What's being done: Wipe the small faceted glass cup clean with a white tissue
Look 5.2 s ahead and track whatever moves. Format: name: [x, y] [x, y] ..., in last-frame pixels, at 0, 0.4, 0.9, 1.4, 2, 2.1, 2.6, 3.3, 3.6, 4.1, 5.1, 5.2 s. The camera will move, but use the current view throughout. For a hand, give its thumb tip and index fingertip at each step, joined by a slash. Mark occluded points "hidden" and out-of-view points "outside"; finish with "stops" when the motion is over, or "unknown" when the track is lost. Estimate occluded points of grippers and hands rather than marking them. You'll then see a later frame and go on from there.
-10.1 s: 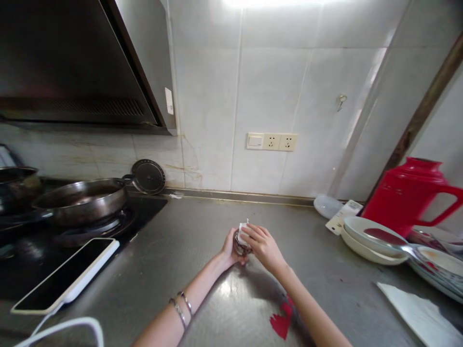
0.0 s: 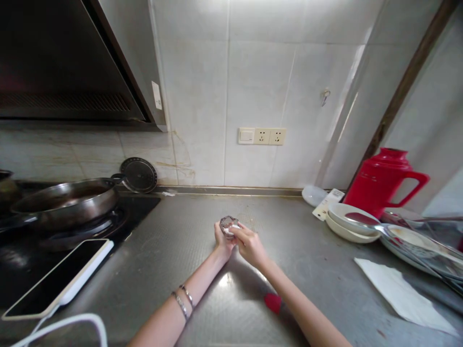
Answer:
small folded white tissue: [233, 228] [225, 230] [248, 206] [243, 219] [244, 219] [247, 217] [247, 218] [242, 217] [235, 221] [233, 225] [235, 224] [231, 229]
right hand: [238, 237]/[225, 232] [232, 238]/[220, 235] [252, 213]/[247, 211] [243, 222]/[239, 225] [242, 226]/[240, 224] [244, 223]/[243, 221] [241, 224]/[241, 220] [244, 220]/[239, 219] [241, 228]/[233, 223] [240, 231]/[231, 226] [244, 233]/[232, 226] [242, 237]/[229, 229]

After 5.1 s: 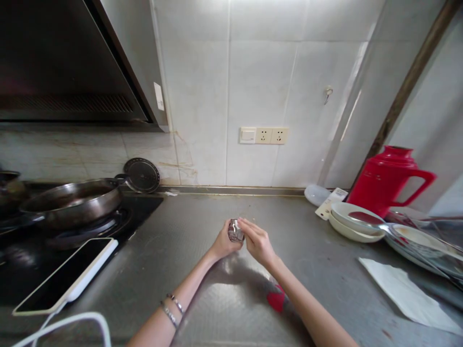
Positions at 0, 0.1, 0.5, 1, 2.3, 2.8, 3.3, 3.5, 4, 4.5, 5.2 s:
small folded white tissue: [237, 223] [233, 227] [236, 224] [236, 225] [232, 229] [234, 227] [233, 228] [240, 219] [240, 220] [243, 217] [244, 211]
left hand: [242, 245]/[239, 225] [243, 244]/[238, 224] [243, 243]/[238, 223] [243, 240]/[236, 223] [246, 242]/[240, 224] [245, 242]/[240, 226] [245, 242]/[242, 224] [246, 239]/[242, 225] [244, 235]/[241, 224] [245, 238]/[245, 226] [241, 243]/[235, 212]
right hand: [246, 232]/[235, 225] [245, 235]/[231, 228] [245, 233]/[235, 225] [245, 233]/[235, 226] [245, 236]/[231, 230] [246, 235]/[232, 229] [246, 233]/[233, 229] [248, 227]/[240, 222] [249, 229]/[240, 222] [250, 221]/[243, 217] [238, 232]/[242, 211]

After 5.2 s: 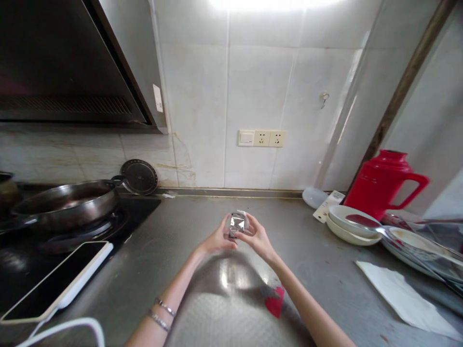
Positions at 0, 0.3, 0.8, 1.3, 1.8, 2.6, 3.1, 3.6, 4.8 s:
small faceted glass cup: [237, 226] [233, 229] [231, 230] [232, 233] [234, 233] [234, 235] [234, 235] [233, 233] [233, 231]
small folded white tissue: [242, 214] [239, 220] [236, 218] [237, 221] [233, 225] [231, 227] [232, 226] [230, 229] [229, 232]
right hand: [236, 235]/[240, 214] [233, 239]/[235, 218] [238, 221]/[233, 219] [240, 225]/[232, 220] [241, 229]/[230, 223] [240, 232]/[229, 227] [241, 231]/[231, 225] [241, 234]/[228, 228] [242, 238]/[226, 231]

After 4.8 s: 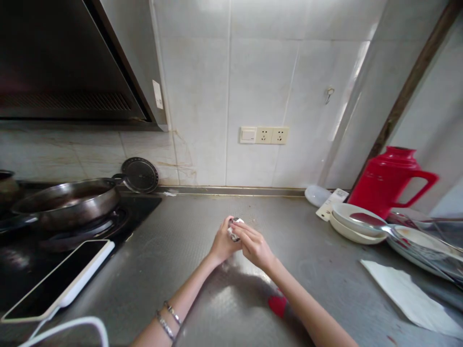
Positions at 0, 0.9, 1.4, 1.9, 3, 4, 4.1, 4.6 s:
small folded white tissue: [231, 230] [236, 226] [235, 225] [236, 225] [237, 224] [247, 219] [245, 221] [246, 223]
right hand: [245, 236]/[228, 230] [245, 234]/[233, 227] [245, 238]/[230, 232] [244, 238]/[228, 234] [248, 233]/[235, 228] [245, 222]/[241, 215] [244, 221]/[239, 219] [244, 222]/[242, 227]

